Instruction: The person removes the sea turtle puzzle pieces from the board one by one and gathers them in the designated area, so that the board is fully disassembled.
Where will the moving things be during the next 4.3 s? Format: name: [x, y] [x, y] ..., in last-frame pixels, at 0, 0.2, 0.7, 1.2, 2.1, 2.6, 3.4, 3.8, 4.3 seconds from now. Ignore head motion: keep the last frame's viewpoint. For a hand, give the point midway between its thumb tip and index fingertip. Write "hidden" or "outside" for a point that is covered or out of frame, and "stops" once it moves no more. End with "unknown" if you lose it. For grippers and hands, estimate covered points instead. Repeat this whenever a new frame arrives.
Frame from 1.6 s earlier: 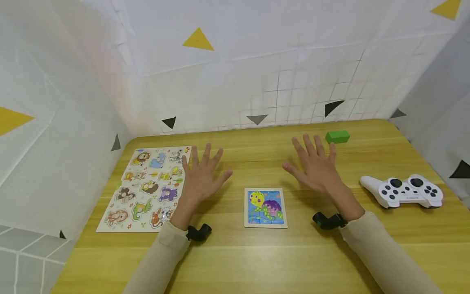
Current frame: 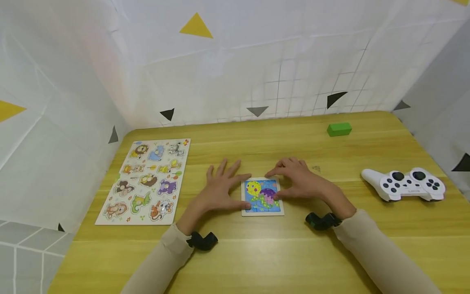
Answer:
square wooden turtle puzzle board: [262, 197] [260, 194] [258, 189] [258, 187] stops
blue and yellow turtle face puzzle piece: [251, 187] [249, 184] [248, 180] [248, 178] [249, 175] stops
blue puzzle piece with yellow tab: [261, 186] [259, 183] [258, 179] [258, 177] stops
blue corner puzzle piece with purple tab: [272, 186] [270, 183] [268, 178] [268, 176] [268, 175] [269, 175] hidden hidden hidden
blue and yellow turtle neck puzzle piece: [251, 197] [249, 194] [247, 189] [248, 187] stops
left hand: [256, 190] [253, 187] [250, 182] [249, 180] [251, 189] [251, 190] [251, 186] [250, 187] [250, 190]
right hand: [275, 188] [273, 185] [272, 181] [271, 178] [273, 177] [271, 176] [253, 171] stops

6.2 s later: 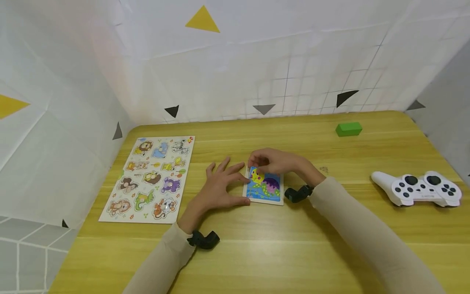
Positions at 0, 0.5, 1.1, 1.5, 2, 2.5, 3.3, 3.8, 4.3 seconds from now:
blue and yellow turtle face puzzle piece: [255, 172] [265, 158] [273, 154] [271, 151] [254, 144] [245, 140] stops
right hand: [257, 170] [270, 154] [276, 154] [274, 150] [258, 143] [249, 139] [261, 159] [267, 170] [266, 171]

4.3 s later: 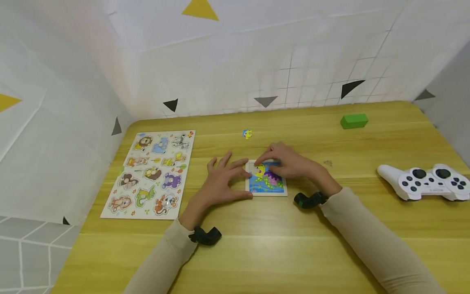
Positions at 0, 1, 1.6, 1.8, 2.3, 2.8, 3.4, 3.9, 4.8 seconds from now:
blue puzzle piece with yellow tab: [264, 167] [264, 168] [265, 166] [265, 167] [264, 168] [265, 168] [266, 163] [279, 152] [272, 141]
right hand: [268, 167] [268, 167] [267, 169] [267, 170] [267, 169] [268, 170] [270, 165] [283, 153] [277, 141]

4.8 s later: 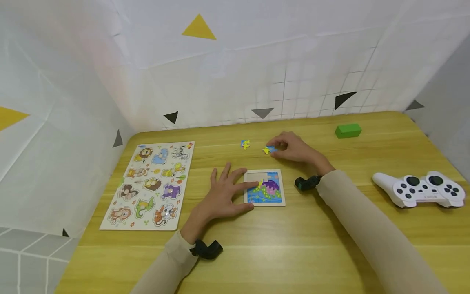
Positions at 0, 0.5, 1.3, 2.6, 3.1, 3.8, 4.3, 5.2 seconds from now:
blue puzzle piece with yellow tab: [269, 150] [265, 145] stops
right hand: [274, 150] [271, 145] [269, 143] [274, 150] [277, 169] [277, 183] stops

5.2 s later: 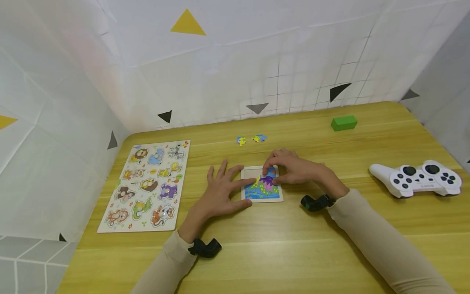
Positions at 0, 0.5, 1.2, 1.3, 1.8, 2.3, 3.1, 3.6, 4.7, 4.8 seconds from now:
blue corner puzzle piece with purple tab: [271, 172] [270, 171] [270, 171] [270, 171] [271, 170] [274, 164] [283, 153] [282, 145] [277, 135] [277, 135]
right hand: [274, 180] [273, 175] [274, 173] [275, 173] [275, 171] [278, 164] [290, 153] [288, 144] [284, 134] [284, 133]

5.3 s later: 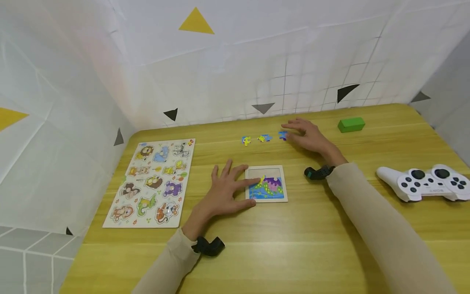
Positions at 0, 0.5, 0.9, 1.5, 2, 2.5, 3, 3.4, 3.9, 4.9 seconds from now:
blue and yellow turtle neck puzzle piece: [256, 185] [256, 185] [256, 185] [257, 184] [257, 185] [257, 185] [256, 185] [257, 185] [258, 181] [251, 157]
right hand: [290, 131] [289, 142] [282, 153] [264, 185] [264, 187] [264, 187] [262, 188] [261, 188] [261, 183] [256, 158]

